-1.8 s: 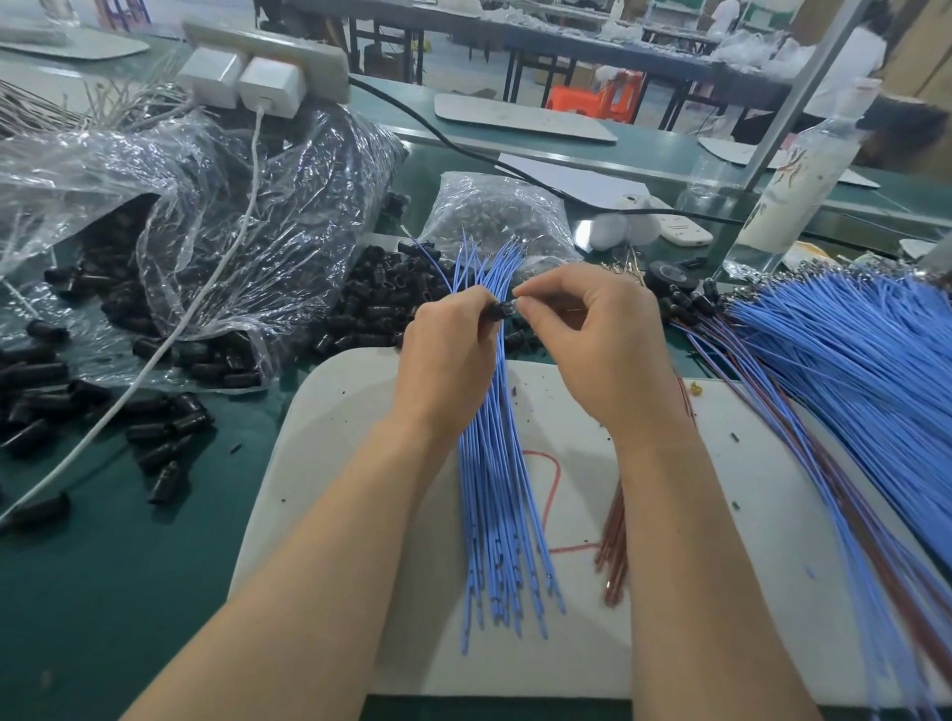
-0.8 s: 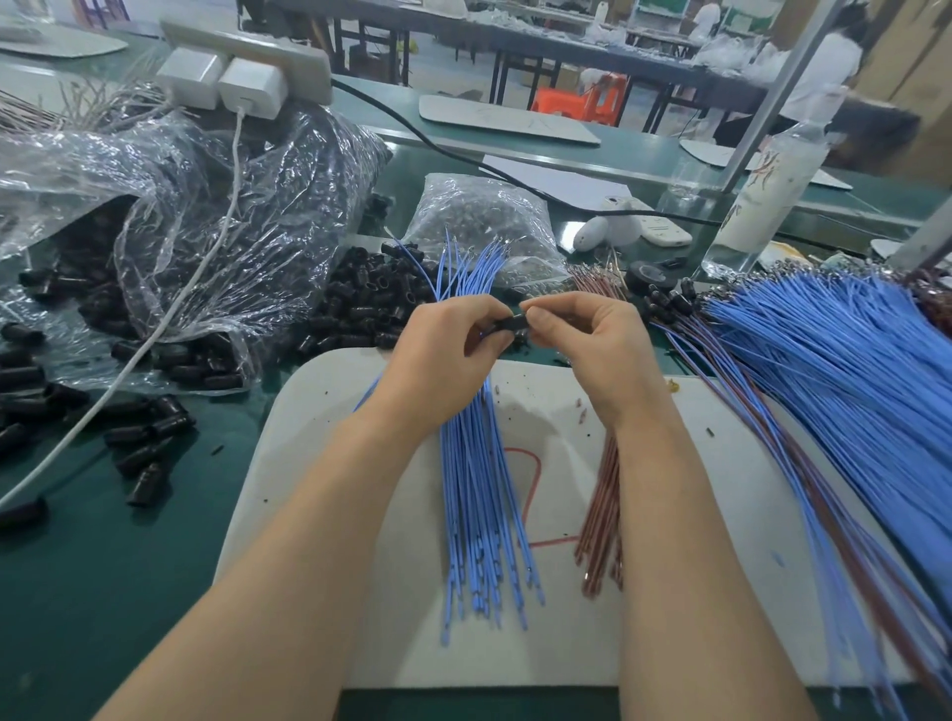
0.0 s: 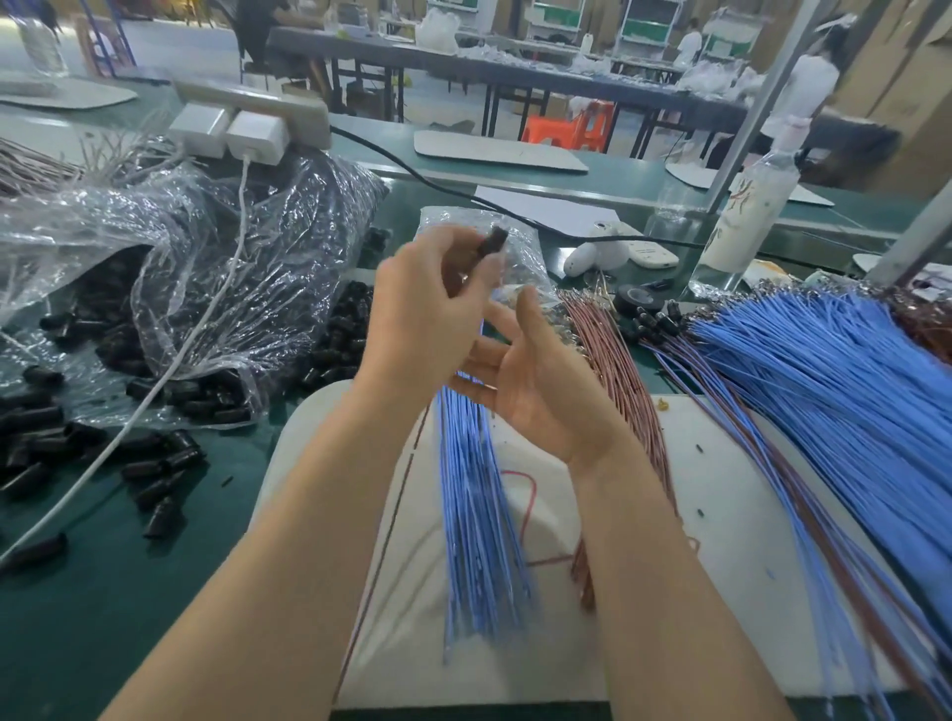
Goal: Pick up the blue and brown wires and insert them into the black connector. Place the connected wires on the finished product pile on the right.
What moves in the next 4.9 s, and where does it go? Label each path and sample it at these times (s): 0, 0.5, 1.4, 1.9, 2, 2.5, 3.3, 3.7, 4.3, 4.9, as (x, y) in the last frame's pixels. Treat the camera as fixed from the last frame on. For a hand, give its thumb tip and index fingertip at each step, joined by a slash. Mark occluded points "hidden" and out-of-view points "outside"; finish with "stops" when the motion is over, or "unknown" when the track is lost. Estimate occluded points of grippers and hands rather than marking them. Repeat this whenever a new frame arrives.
black connector: (492, 241) (621, 171) hidden hidden hidden hidden hidden hidden hidden hidden
brown wire: (387, 528) (846, 506) hidden hidden hidden hidden hidden hidden hidden hidden
black connector: hidden hidden hidden hidden hidden hidden hidden (403, 309) (386, 302) (369, 295)
blue wire: (359, 444) (359, 444) (359, 444) (359, 444) (359, 444) (359, 444) (359, 444) (359, 444) (359, 444) (399, 436)
left hand: (498, 255)/(498, 244) (663, 195)/(664, 198) (469, 276)/(484, 258) (283, 269)/(292, 249) (290, 272)/(298, 253) (362, 294)/(369, 285) (326, 297)/(335, 288) (399, 306)/(398, 300) (373, 304)/(371, 310) (362, 296)/(370, 282)
right hand: (508, 289)/(445, 302) (778, 349)/(768, 366) (486, 346)/(479, 339) (398, 353)/(385, 332) (403, 358)/(381, 327) (410, 350)/(414, 330) (400, 347)/(401, 327) (404, 297)/(407, 298) (386, 390)/(420, 371) (410, 381)/(415, 387)

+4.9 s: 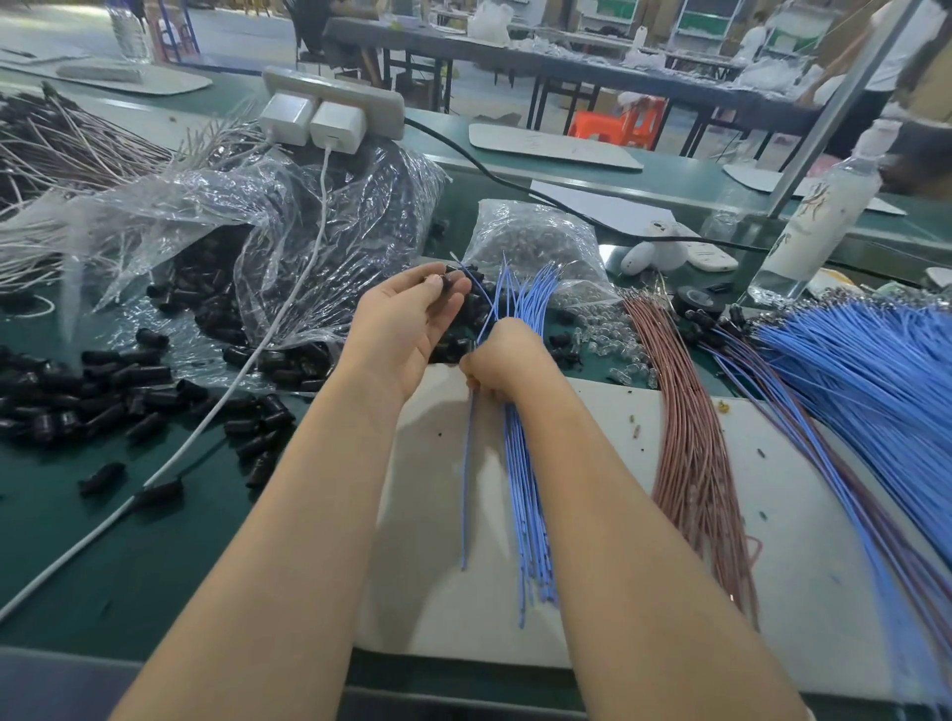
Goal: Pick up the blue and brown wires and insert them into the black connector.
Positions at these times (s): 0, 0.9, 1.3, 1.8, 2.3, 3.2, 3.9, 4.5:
black connector: (445, 282) (473, 284) (583, 298) (557, 337) (564, 348) (566, 337) (574, 326) (495, 291)
blue wire: (470, 416) (502, 380) (599, 383) hidden hidden hidden (566, 377) (649, 323)
left hand: (438, 283)/(448, 270) (475, 286)/(468, 286) (589, 309)/(597, 310) (561, 340)/(565, 334) (571, 353)/(569, 345) (565, 340)/(576, 340) (563, 331)/(575, 329) (499, 300)/(497, 291)
right hand: (472, 367)/(477, 373) (506, 315)/(506, 326) (595, 295)/(596, 297) (585, 323)/(563, 333) (584, 333)/(577, 339) (577, 327)/(572, 332) (589, 324)/(580, 329) (657, 292)/(657, 288)

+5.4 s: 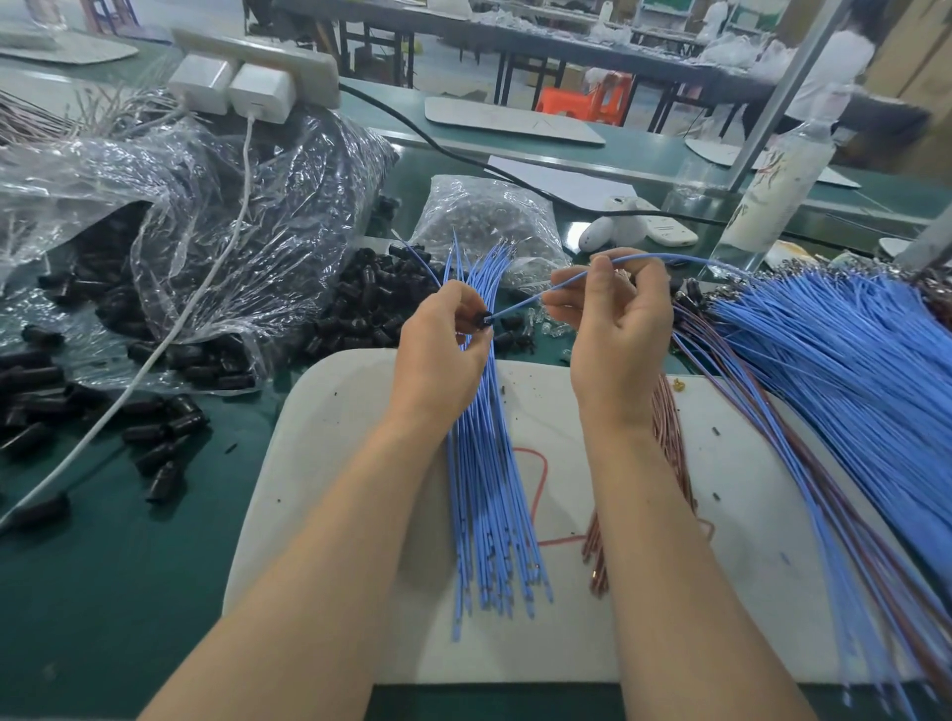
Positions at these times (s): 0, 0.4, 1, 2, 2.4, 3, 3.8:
black connector: (483, 320) (489, 331) (503, 332) hidden hidden (474, 281) (479, 284)
blue wire: (625, 259) (624, 261) (633, 288) (505, 441) (454, 501) (458, 518) (473, 517)
left hand: (484, 330)/(488, 314) (496, 336)/(493, 324) (514, 335)/(514, 323) unknown
right hand: (606, 256)/(598, 263) (605, 257)/(596, 264) (533, 294)/(526, 305) unknown

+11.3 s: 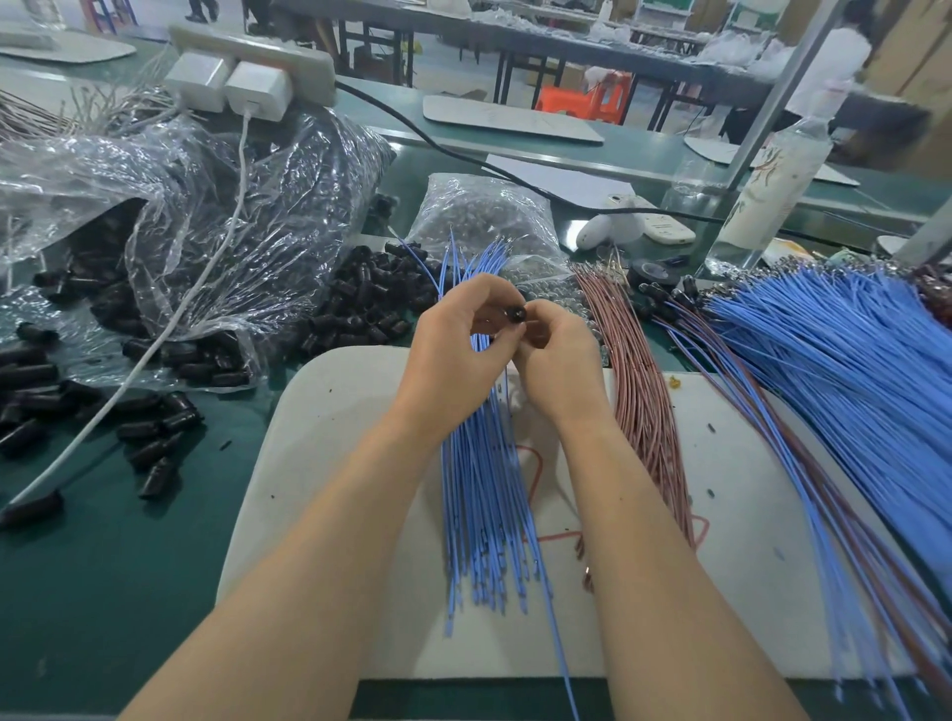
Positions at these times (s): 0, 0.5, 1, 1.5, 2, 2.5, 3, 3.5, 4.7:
black connector: hidden (508, 303) (481, 287) (481, 293) (487, 288) (480, 280) (489, 283) (519, 306) (460, 284)
blue wire: (534, 528) (533, 520) (532, 511) (542, 507) (550, 501) (572, 504) (577, 501) (571, 507) (413, 477)
right hand: (508, 336)/(495, 319) (506, 327)/(494, 326) (493, 317)/(489, 318) (491, 320)/(483, 323) (486, 316)/(488, 322) (489, 318)/(488, 323) (503, 326)/(500, 333) (521, 321)/(504, 312) (630, 334)/(628, 349)

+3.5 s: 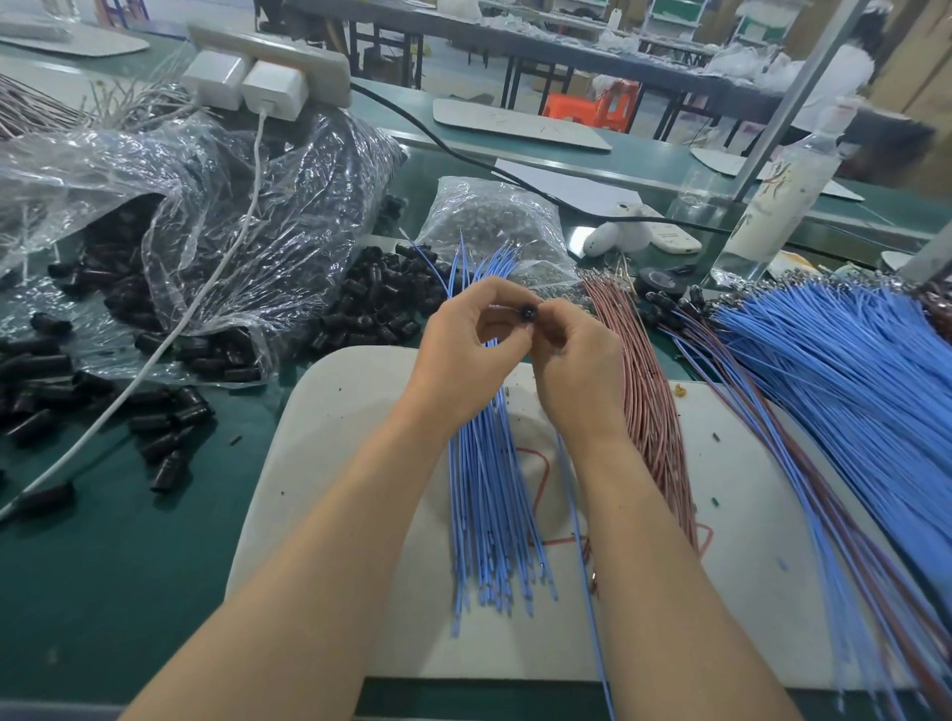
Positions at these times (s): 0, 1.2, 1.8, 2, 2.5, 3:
black connector: (528, 312) (470, 288) (534, 319) (546, 344) (510, 319) (515, 331)
blue wire: (574, 513) (417, 478) (430, 502) (427, 503) (401, 510) (385, 575)
brown wire: hidden hidden (671, 279) (709, 297) (694, 253) (703, 250)
left hand: (524, 331)/(544, 309) (471, 299)/(485, 302) (527, 329)/(546, 334) (541, 347)/(554, 352) (505, 323)/(511, 314) (511, 334)/(521, 325)
right hand: (529, 327)/(513, 317) (636, 343)/(633, 357) (658, 288)/(651, 282) (686, 293)/(679, 287) (614, 279)/(595, 297) (608, 272)/(590, 297)

